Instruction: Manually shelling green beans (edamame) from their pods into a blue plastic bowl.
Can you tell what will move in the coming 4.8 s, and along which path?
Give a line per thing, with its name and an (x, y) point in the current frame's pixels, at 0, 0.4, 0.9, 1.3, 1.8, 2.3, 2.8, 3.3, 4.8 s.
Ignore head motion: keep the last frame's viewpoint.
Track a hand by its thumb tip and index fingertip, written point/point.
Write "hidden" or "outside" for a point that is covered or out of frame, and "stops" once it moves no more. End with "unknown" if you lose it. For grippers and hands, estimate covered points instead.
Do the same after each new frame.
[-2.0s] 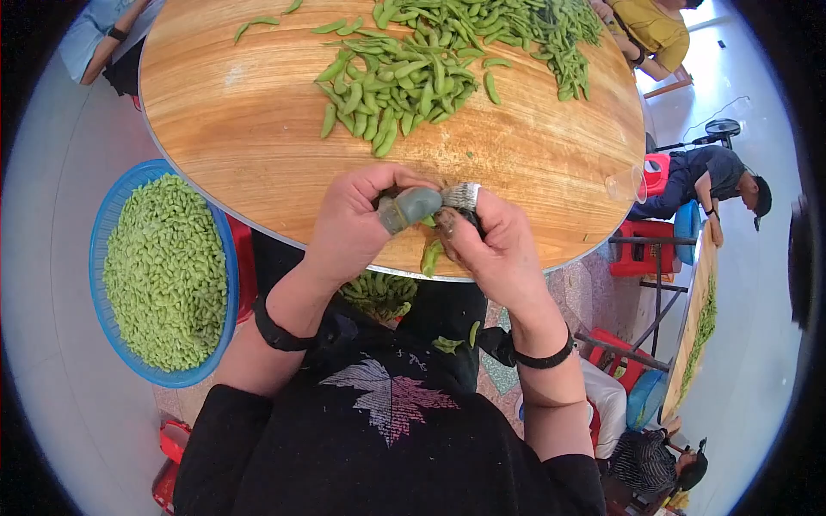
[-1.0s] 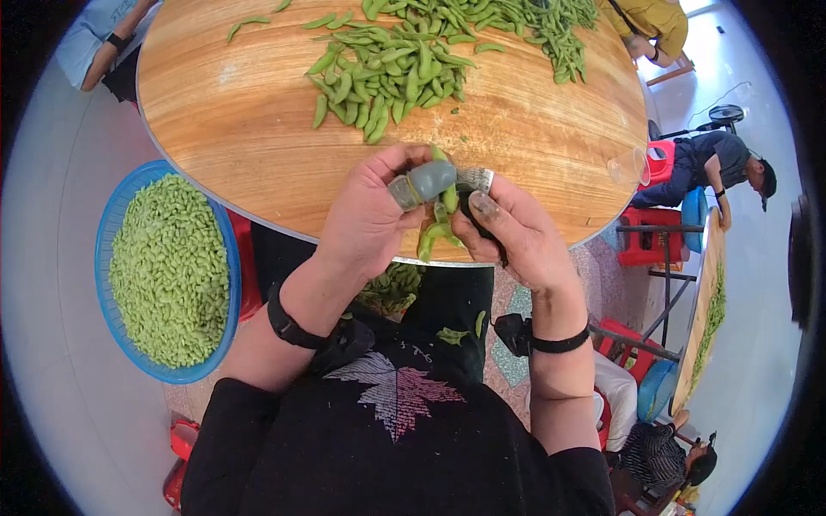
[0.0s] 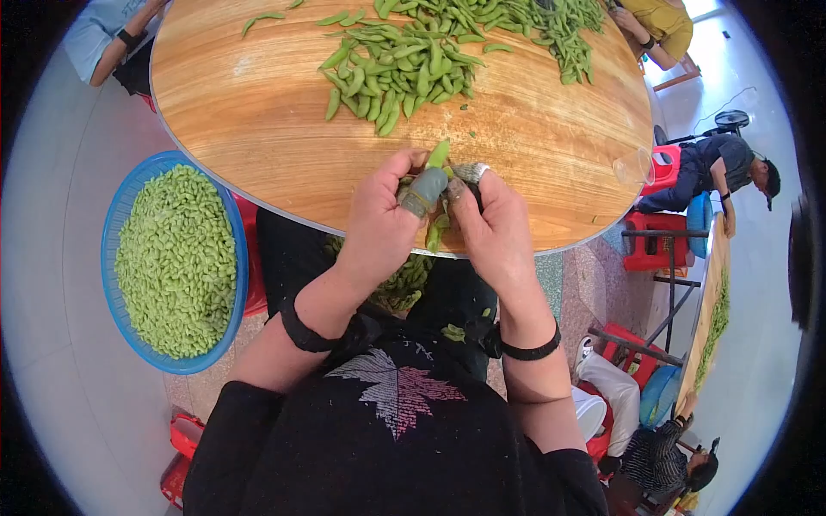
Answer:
small black knife: (472, 193) (480, 186) (488, 180) (474, 215) (479, 93) (495, 211) (472, 234) hidden hidden
green edamame pod: (436, 163) (448, 218) (445, 220) (452, 199) (398, 315) hidden hidden hidden hidden
green edamame pod: hidden hidden hidden hidden hidden (465, 176) (451, 204) (442, 176) hidden
left hand: (438, 184)/(438, 172) (444, 224)/(437, 213) (442, 204)/(455, 178) (442, 205)/(457, 170) (402, 179)/(408, 159) (446, 170)/(460, 151) (444, 191)/(448, 177) (453, 190)/(460, 170) (440, 194)/(449, 167)
right hand: (459, 184)/(456, 182) (451, 184)/(452, 183) (464, 173)/(464, 167) (465, 165)/(464, 166) (470, 99)/(490, 97) (483, 177)/(475, 193) (465, 203)/(447, 208) (462, 199)/(451, 203) (475, 188)/(460, 202)

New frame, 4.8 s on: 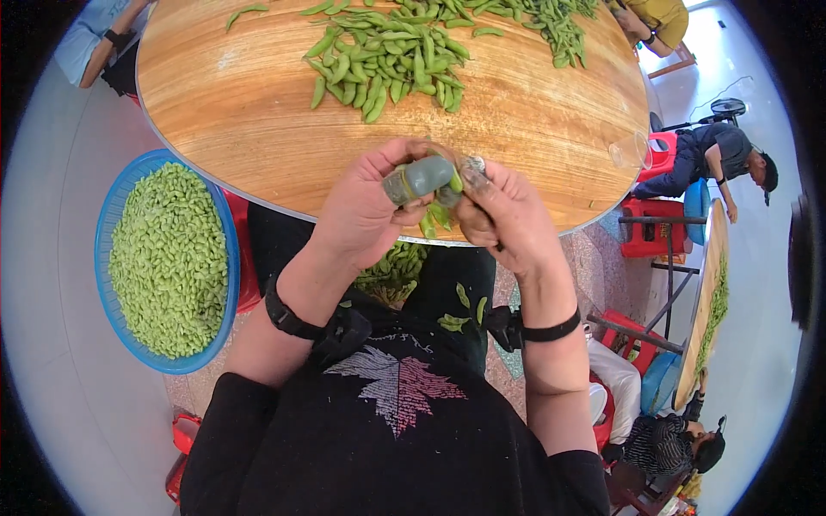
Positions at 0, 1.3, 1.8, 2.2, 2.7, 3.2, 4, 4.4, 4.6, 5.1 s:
small black knife: hidden (497, 107) (491, 149) (487, 188) (476, 181) (487, 181) (488, 186) (479, 219) (471, 216) (480, 208)
green edamame pod: (453, 181) (428, 179) (440, 175) hidden hidden hidden hidden hidden hidden hidden
green edamame pod: hidden hidden hidden (444, 214) (438, 211) (421, 308) hidden hidden hidden hidden
green edamame pod: hidden hidden hidden (462, 127) (462, 127) (462, 127) (469, 152) (448, 160) (446, 161) (444, 167)
left hand: (432, 181)/(440, 153) (410, 171)/(417, 150) (440, 181)/(438, 162) (437, 200)/(441, 180) (424, 193)/(439, 173) (385, 151)/(400, 147) (444, 168)/(450, 148) (441, 169)/(442, 153) (447, 176)/(444, 157) (464, 189)/(460, 177)
right hand: (468, 174)/(453, 188) (477, 105)/(481, 104) (468, 153)/(466, 155) (463, 184)/(474, 191) (454, 174)/(461, 181) (462, 180)/(475, 179) (472, 178)/(460, 183) (476, 194)/(470, 211) (473, 193)/(462, 210) (463, 204)/(452, 207)

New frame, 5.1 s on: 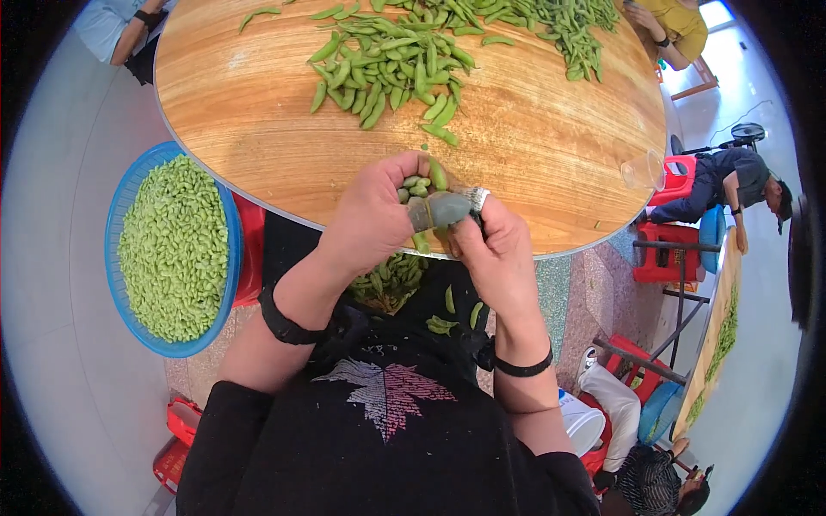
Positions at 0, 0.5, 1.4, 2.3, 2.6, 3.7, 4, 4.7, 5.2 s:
small black knife: (475, 222) (507, 200) (464, 139) (464, 198) (447, 231) (478, 94) (510, 150) (456, 226) (469, 205)
green edamame pod: (438, 177) (454, 195) hidden hidden hidden hidden hidden hidden hidden
green edamame pod: (440, 133) (440, 133) (439, 131) (419, 179) (424, 199) (440, 202) (432, 216) hidden hidden
green edamame pod: hidden hidden hidden hidden hidden hidden (467, 151) (430, 164) (430, 165)
handful of shelled beans: (413, 188) (415, 188) (359, 187) (389, 173) (374, 177) (411, 189) (409, 188) (402, 185) (397, 183)
left hand: (455, 201)/(454, 189) (446, 194)/(459, 168) (358, 149)/(376, 144) (424, 178)/(422, 164) (421, 172)/(416, 167) (430, 197)/(446, 180) (434, 199)/(441, 176) (431, 181)/(433, 169) (435, 189)/(426, 178)
right hand: (457, 216)/(447, 219) (500, 182)/(484, 179) (462, 151)/(472, 141) (444, 191)/(425, 189) (444, 206)/(431, 222) (473, 98)/(488, 101) (493, 148)/(515, 151) (453, 200)/(436, 211) (454, 196)/(446, 195)

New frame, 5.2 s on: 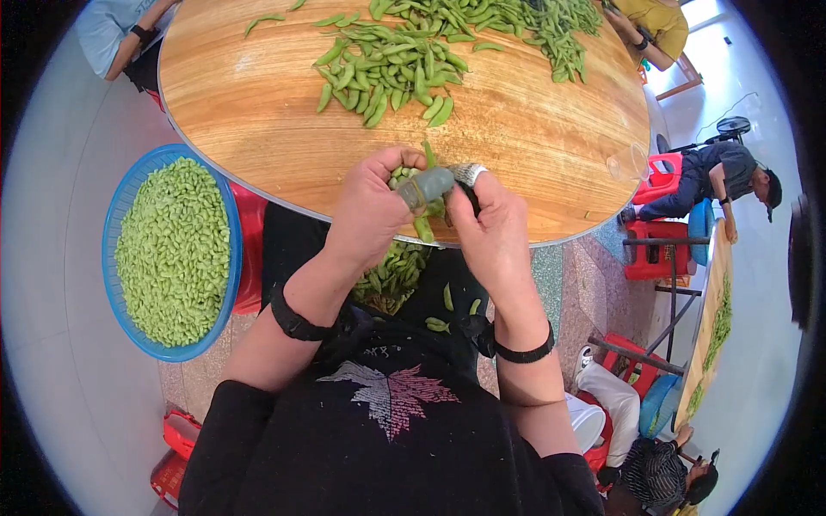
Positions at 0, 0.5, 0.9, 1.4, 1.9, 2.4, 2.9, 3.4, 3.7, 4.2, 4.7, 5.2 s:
small black knife: (469, 197) (480, 186) (488, 153) (489, 163) (466, 226) (473, 211) (469, 169) (464, 135) (487, 225) (452, 226) (464, 199) (435, 186)
green edamame pod: (443, 112) (443, 112) (443, 112) (450, 155) (436, 183) (436, 173) (417, 235) hidden hidden hidden hidden hidden
green edamame pod: hidden hidden hidden (447, 112) (447, 112) (447, 112) (447, 112) (449, 132) (445, 188) (419, 186) (416, 177) (412, 179)
left hand: (437, 182)/(428, 172) (357, 168)/(374, 144) (133, 189)/(138, 169) (431, 179)/(437, 160) (440, 185)/(442, 174) (452, 201)/(447, 190) (401, 151)/(408, 152) (402, 192)/(432, 178) (429, 189)/(444, 168) (421, 178)/(411, 167) (427, 193)/(433, 180) (404, 172)/(418, 140)
right hand: (454, 189)/(447, 189) (465, 176)/(466, 180) (474, 153)/(470, 134) (465, 167)/(461, 163) (464, 204)/(455, 224) (451, 206)/(440, 215) (424, 166)/(424, 179) (473, 141)/(473, 134) (462, 184)/(451, 189) (447, 199)/(434, 218) (445, 198)/(442, 211) (417, 178)/(424, 177)

